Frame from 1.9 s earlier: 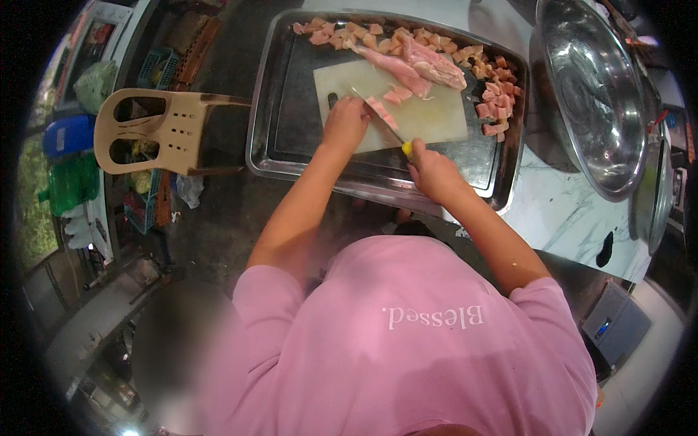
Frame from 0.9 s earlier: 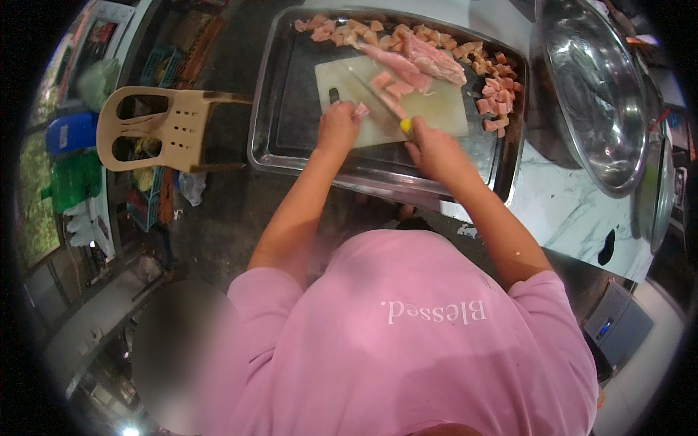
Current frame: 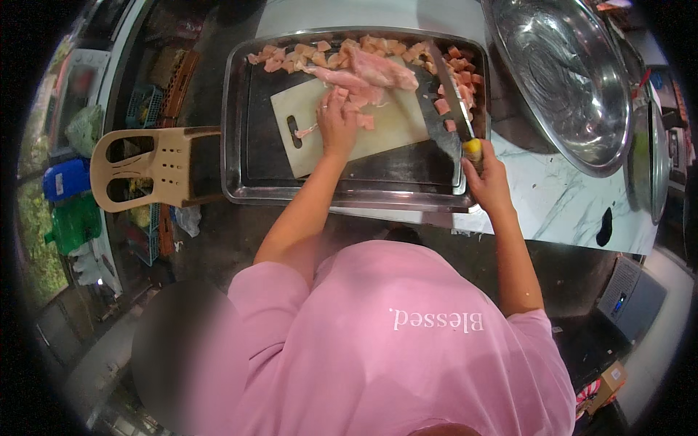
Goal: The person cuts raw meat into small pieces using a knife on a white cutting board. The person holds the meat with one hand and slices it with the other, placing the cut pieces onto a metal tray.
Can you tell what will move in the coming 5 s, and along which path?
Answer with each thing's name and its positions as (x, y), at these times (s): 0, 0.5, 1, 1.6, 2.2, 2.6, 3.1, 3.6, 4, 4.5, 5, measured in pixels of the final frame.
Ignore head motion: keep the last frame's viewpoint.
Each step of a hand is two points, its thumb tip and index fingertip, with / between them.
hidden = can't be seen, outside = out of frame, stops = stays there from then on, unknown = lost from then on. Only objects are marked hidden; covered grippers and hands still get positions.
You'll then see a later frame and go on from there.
yellow-handled knife: (462, 120) (484, 133) (487, 155) (472, 167) (387, 160) (374, 152) (369, 152) (372, 118) (368, 155) (374, 119) (363, 150)
long strip of raw meat: (333, 77) (333, 77) (333, 77) (338, 85) (330, 126) (329, 133) (328, 138) (327, 134) (331, 127) (325, 127) (333, 124)
left hand: (351, 109)/(339, 88) (445, 93)/(443, 84) (412, 114)/(410, 102) (335, 87)/(336, 73) (327, 124)/(325, 118) (336, 122)/(337, 121) (331, 128)/(329, 125) (330, 127)/(327, 123) (332, 127)/(327, 122) (328, 130)/(323, 119) (331, 128)/(330, 124)
right hand: (462, 161)/(469, 148) (480, 171)/(487, 160) (484, 189)/(492, 179) (475, 203)/(483, 189) (406, 192)/(412, 172) (391, 181)/(397, 164) (386, 180)/(393, 163) (384, 150)/(393, 133) (389, 186)/(395, 168) (387, 150)/(395, 135) (379, 179)/(385, 162)

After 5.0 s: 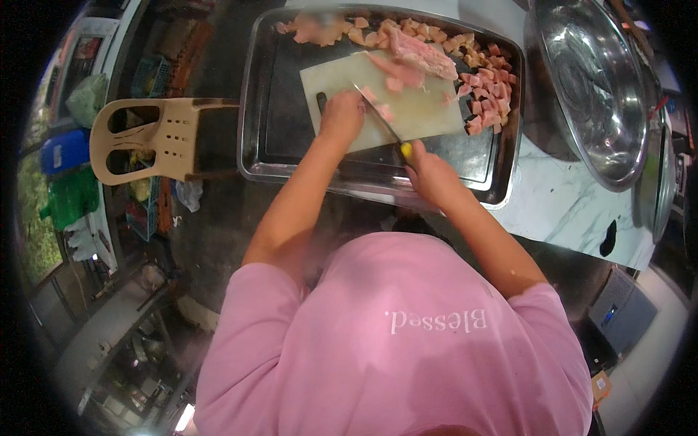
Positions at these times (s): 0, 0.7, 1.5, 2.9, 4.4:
yellow-handled knife: (394, 135) (381, 127) (371, 116) (421, 144) (382, 115)
tapered strip of raw meat: (398, 71) (398, 71) (398, 71) (367, 97) (367, 103)
left hand: (361, 108)/(359, 104) (358, 115)/(356, 111) (351, 119)/(347, 117) (358, 104)/(357, 90) (361, 115)/(358, 106)
right hand: (407, 166)/(415, 150) (399, 158)/(404, 142) (393, 148)/(400, 130) (434, 180)/(444, 163) (402, 145)/(411, 132)

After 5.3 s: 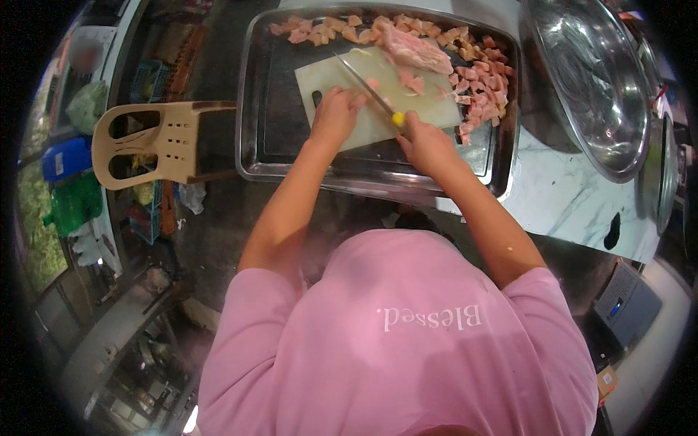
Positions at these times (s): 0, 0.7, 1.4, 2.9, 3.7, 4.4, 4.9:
yellow-handled knife: (386, 107) (445, 127) (493, 148) (391, 132) (383, 98) (399, 124) (390, 127)
large slab of raw meat: (417, 49) (417, 49) (418, 65) (366, 92) (366, 84) (387, 77) (387, 77)
left hand: (358, 102)/(357, 99) (375, 86)/(370, 75) (399, 72)/(400, 58) (353, 86)/(343, 81) (351, 91)/(348, 84) (347, 86)/(331, 79) (347, 94)/(332, 87)
right hand: (402, 141)/(411, 125) (454, 163)/(464, 150) (487, 185)/(496, 176) (403, 164)/(414, 150) (391, 126)/(402, 114) (415, 157)/(425, 139) (410, 152)/(413, 136)

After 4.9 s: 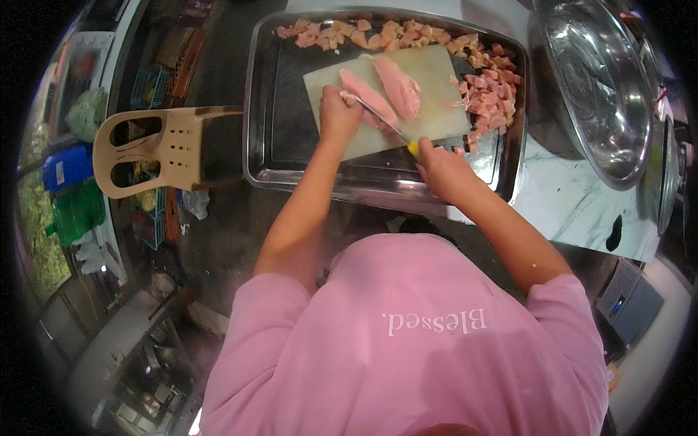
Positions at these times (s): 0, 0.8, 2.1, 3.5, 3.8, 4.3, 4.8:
yellow-handled knife: (400, 136) (401, 130) (390, 119) (445, 131) (447, 140) (427, 138) (421, 119)
left hand: (355, 101)/(340, 94) (324, 107)/(312, 91) (364, 92)/(351, 86) (373, 99)/(350, 78) (378, 105)/(360, 72) (382, 77)/(369, 61) (387, 77)/(377, 71)
right hand: (420, 161)/(424, 145) (413, 161)/(424, 147) (404, 152)/(411, 129) (447, 169)/(455, 151) (451, 179)/(462, 151) (434, 174)/(447, 156) (426, 154)/(440, 144)

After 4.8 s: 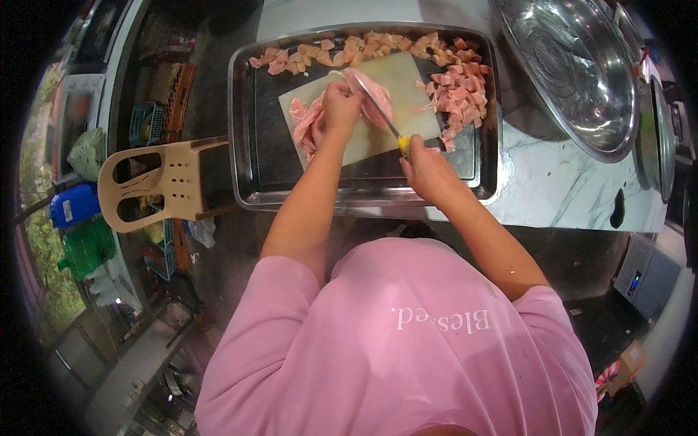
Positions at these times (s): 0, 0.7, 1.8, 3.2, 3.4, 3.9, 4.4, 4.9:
yellow-handled knife: (393, 129) (388, 126) (451, 128) (375, 107) (383, 127) (420, 126) (429, 131) (460, 128)
large slab of raw meat: (372, 98) (376, 107) (374, 82) (373, 98) (376, 109) (361, 109) (370, 104) (372, 105)
left hand: (359, 93)/(349, 88) (373, 107)/(361, 103) (379, 93)/(366, 85) (364, 100)/(357, 95) (363, 99)/(358, 93) (356, 92)/(353, 93) (391, 88)/(395, 87) (370, 94)/(359, 86)
right hand: (402, 162)/(415, 149) (396, 160)/(407, 146) (456, 154)/(450, 147) (381, 143)/(392, 128) (384, 157)/(396, 146) (433, 140)/(419, 152) (450, 146)/(430, 157) (473, 156)/(462, 155)

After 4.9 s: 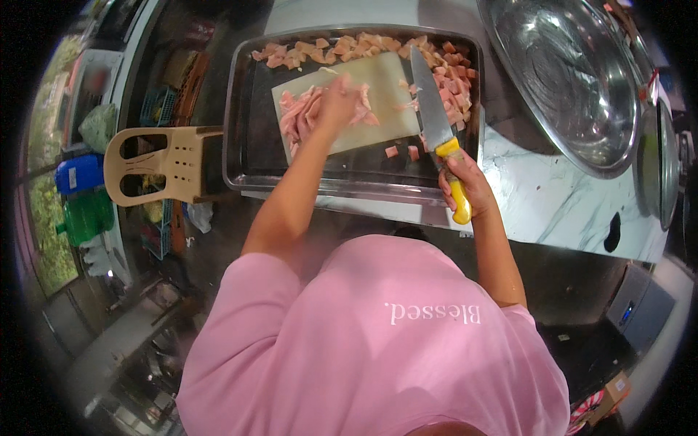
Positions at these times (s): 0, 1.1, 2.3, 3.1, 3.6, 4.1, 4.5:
yellow-handled knife: (438, 129) (417, 148) (391, 152) (404, 172) (380, 155) (372, 152) (358, 120)
large slab of raw meat: (361, 104) (342, 110) (345, 111) (351, 111) (349, 110) (351, 110) (355, 105)
left hand: (359, 92)/(351, 85) (351, 116)/(327, 87) (336, 139)/(328, 94) (352, 135)/(350, 90) (351, 131)/(334, 96) (346, 131)/(338, 99) (348, 134)/(341, 100)
right hand: (449, 156)/(440, 157) (422, 182)/(423, 170) (403, 185)/(412, 166) (424, 204)/(432, 193) (389, 192)/(403, 179) (379, 187)/(392, 175) (365, 151)/(376, 141)

